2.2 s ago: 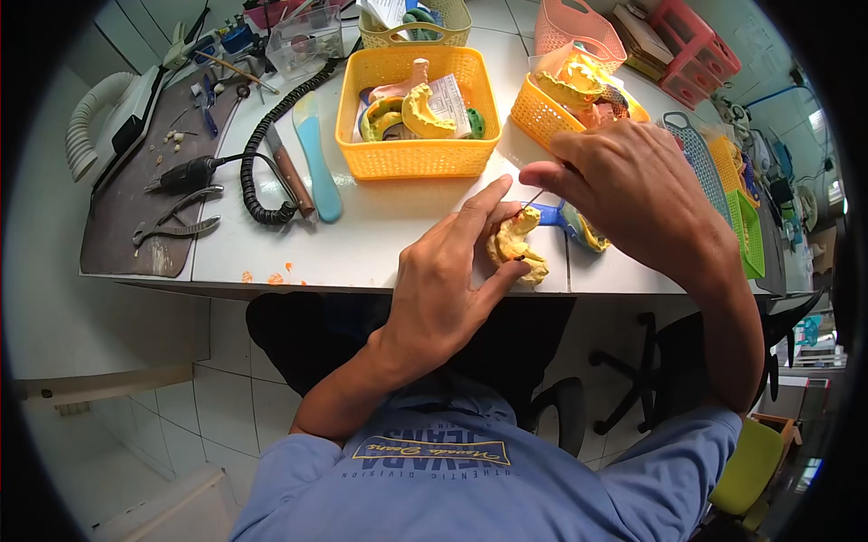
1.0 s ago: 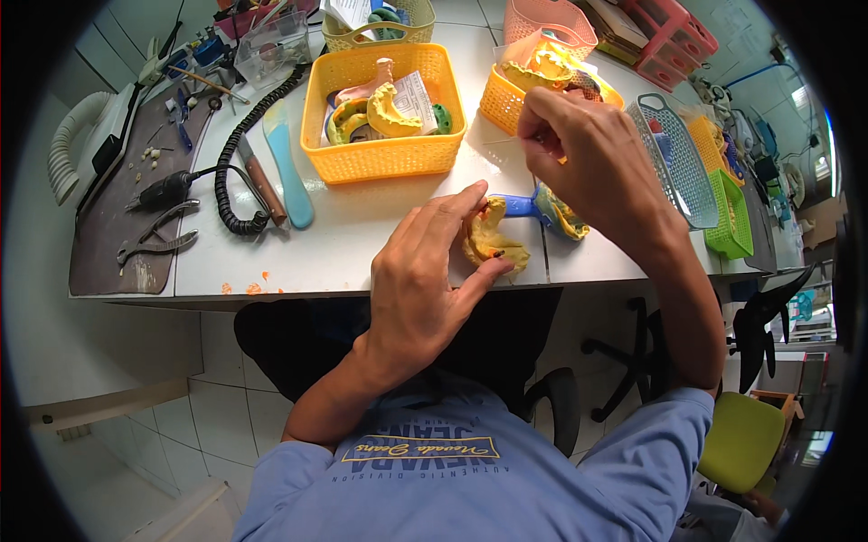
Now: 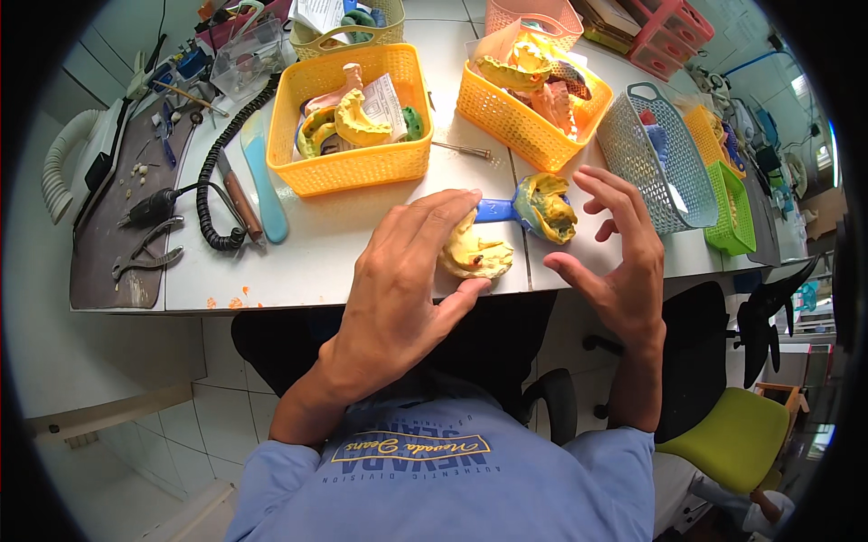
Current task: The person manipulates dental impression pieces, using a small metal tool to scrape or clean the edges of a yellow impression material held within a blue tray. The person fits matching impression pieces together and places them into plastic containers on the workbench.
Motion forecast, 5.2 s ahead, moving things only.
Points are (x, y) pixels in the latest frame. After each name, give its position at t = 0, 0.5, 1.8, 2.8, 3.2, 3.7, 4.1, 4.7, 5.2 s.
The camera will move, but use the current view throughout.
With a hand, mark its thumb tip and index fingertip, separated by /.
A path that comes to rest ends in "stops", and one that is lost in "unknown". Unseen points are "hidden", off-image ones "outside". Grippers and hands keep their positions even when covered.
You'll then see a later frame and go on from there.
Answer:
yellow plaster dental cast: (473, 251) (566, 227) (593, 249) (551, 240) (553, 239) (552, 235) stops
blue tray with yellow impression: (544, 209) (544, 209) (535, 214) (482, 237) (482, 235) (482, 230) (480, 229) (482, 230) (467, 215)
left hand: (470, 281)/(480, 192) (574, 262)/(547, 137) (533, 251)/(544, 144) (481, 285)/(482, 155) (486, 289)/(482, 160) (481, 279)/(477, 160) (481, 278)/(468, 159) (484, 282)/(474, 166) (545, 296)/(539, 157)
right hand: (547, 258)/(577, 175) (607, 263)/(581, 191) (616, 225)/(591, 207) (565, 208)/(545, 196) (579, 213)/(558, 199) (591, 231)/(584, 198) (539, 277)/(568, 181) (541, 285)/(551, 189) (583, 216)/(596, 200)

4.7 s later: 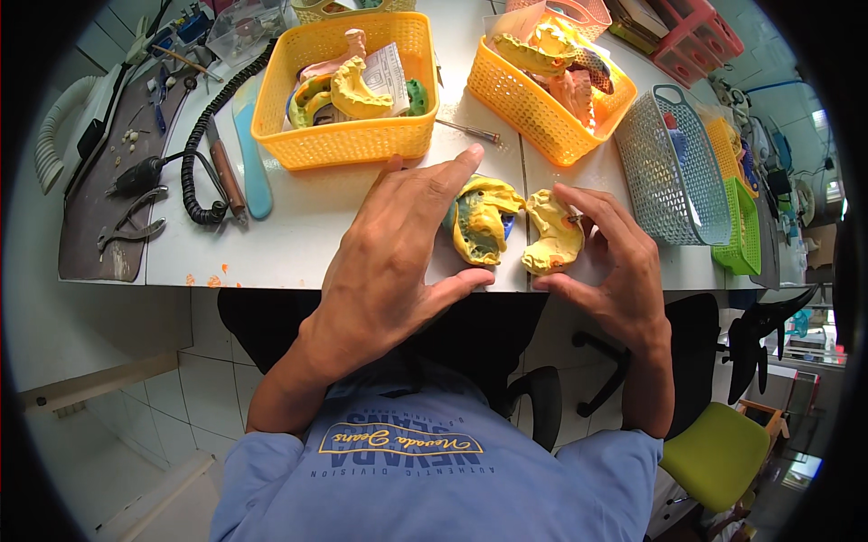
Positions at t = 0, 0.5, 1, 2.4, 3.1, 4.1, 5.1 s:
small dark metal pin: (577, 219) (577, 219) (574, 217) (603, 209) (575, 220) (564, 209) (578, 244)
left hand: (479, 276)/(479, 149) (543, 297)/(554, 147) (551, 269)/(581, 146) (560, 261)/(586, 153) (554, 221)/(566, 180) (544, 211)/(537, 180) (551, 243)/(553, 214)
right hand: (539, 284)/(560, 182) (592, 215)/(608, 200) (585, 216)/(592, 209) (612, 198)/(615, 191) (579, 217)/(580, 193) (554, 217)/(579, 201) (569, 245)/(586, 222)

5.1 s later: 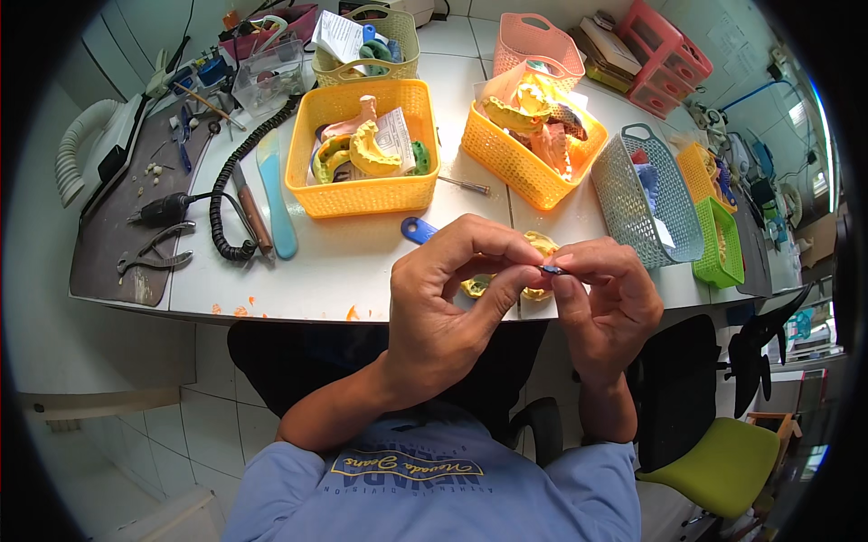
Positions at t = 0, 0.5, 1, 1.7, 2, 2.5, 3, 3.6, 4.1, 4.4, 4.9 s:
small dark metal pin: (551, 270) (551, 274) (543, 271) (540, 267) (542, 264) (554, 239) (564, 235) (574, 231) (565, 249) stops
left hand: (532, 273)/(532, 249) (531, 278)/(532, 256) (526, 273)/(524, 253) (528, 269)/(524, 251) (528, 269)/(523, 248) (553, 246)/(550, 221) (565, 216)/(563, 198) (567, 223)/(566, 196) (542, 250)/(550, 220) (543, 257)/(545, 231) (545, 256)/(545, 229)
right hand: (549, 274)/(560, 253) (550, 272)/(561, 258) (541, 278)/(557, 258) (535, 272)/(549, 255) (541, 268)/(552, 253) (546, 252)/(557, 235) (583, 219)/(583, 202) (580, 232)/(581, 220) (577, 246)/(579, 237) (578, 248)/(581, 237) (589, 245)/(592, 236)

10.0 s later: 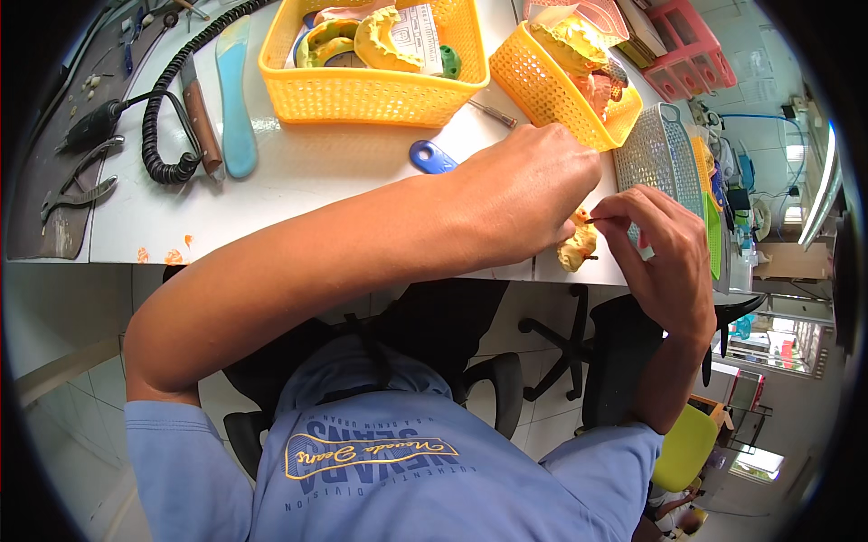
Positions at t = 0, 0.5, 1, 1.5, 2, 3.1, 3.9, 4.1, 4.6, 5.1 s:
blue tray with yellow impression: (434, 159) (434, 159) (434, 159) (434, 159) (434, 159) (434, 159) (434, 159) (434, 159) (487, 209) (479, 217)
small dark metal pin: (591, 220) (631, 230) (566, 267) (559, 264) (563, 272) (567, 259) (617, 230) (628, 224) (597, 240) (590, 236)
left hand: (561, 217)/(563, 190) (605, 249)/(609, 204) (540, 270)/(543, 245) (530, 272)/(537, 243) (531, 277)/(543, 246) (555, 265)/(560, 240) (510, 233)/(489, 176) (486, 275)/(505, 150) (461, 258)/(481, 153) (462, 263)/(485, 158)
right hand: (607, 219)/(610, 210) (627, 230)/(639, 217) (547, 264)/(580, 244) (552, 261)/(580, 258) (556, 269)/(579, 260) (569, 256)/(586, 241) (619, 232)/(633, 227) (632, 227)/(639, 221) (608, 241)/(605, 237) (600, 237)/(598, 234)

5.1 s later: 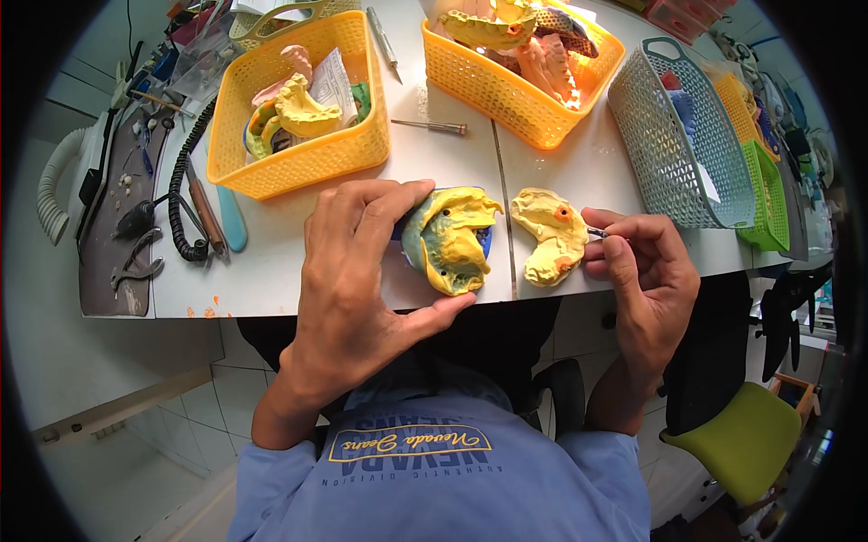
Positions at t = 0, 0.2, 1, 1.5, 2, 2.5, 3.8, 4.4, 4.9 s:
blue tray with yellow impression: (450, 240) (444, 243) (452, 249) (454, 252) (418, 319) (346, 393) (281, 412) stops
small dark metal pin: (597, 232) (598, 232) (597, 232) (605, 227) (613, 222) (402, 361) (325, 395) (330, 392) (338, 395)
left hand: (447, 287)/(426, 183) (445, 290)/(422, 190) (452, 304)/(427, 196) (452, 307)/(431, 198) (445, 378)/(385, 255) (391, 417)/(326, 355) (280, 464)/(298, 357) (300, 473)/(292, 363) (304, 477)/(293, 367)

